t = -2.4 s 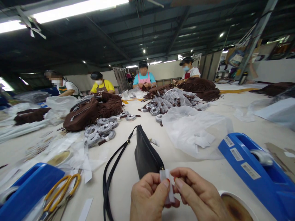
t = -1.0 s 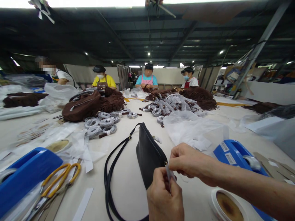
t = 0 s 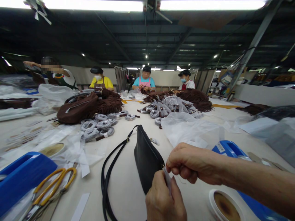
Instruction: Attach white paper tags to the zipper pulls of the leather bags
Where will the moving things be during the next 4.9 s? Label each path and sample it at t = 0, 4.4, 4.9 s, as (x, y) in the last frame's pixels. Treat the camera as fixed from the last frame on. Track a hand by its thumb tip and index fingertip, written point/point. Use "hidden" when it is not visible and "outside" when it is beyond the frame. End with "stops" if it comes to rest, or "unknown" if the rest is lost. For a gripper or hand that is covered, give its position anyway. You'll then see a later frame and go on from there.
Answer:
black leather bag: (147, 158) (142, 155) (141, 156)
small white paper tag: (167, 178) (152, 174) (148, 179)
right hand: (171, 169)/(176, 171) (150, 172)/(158, 179) (150, 174)/(157, 177)

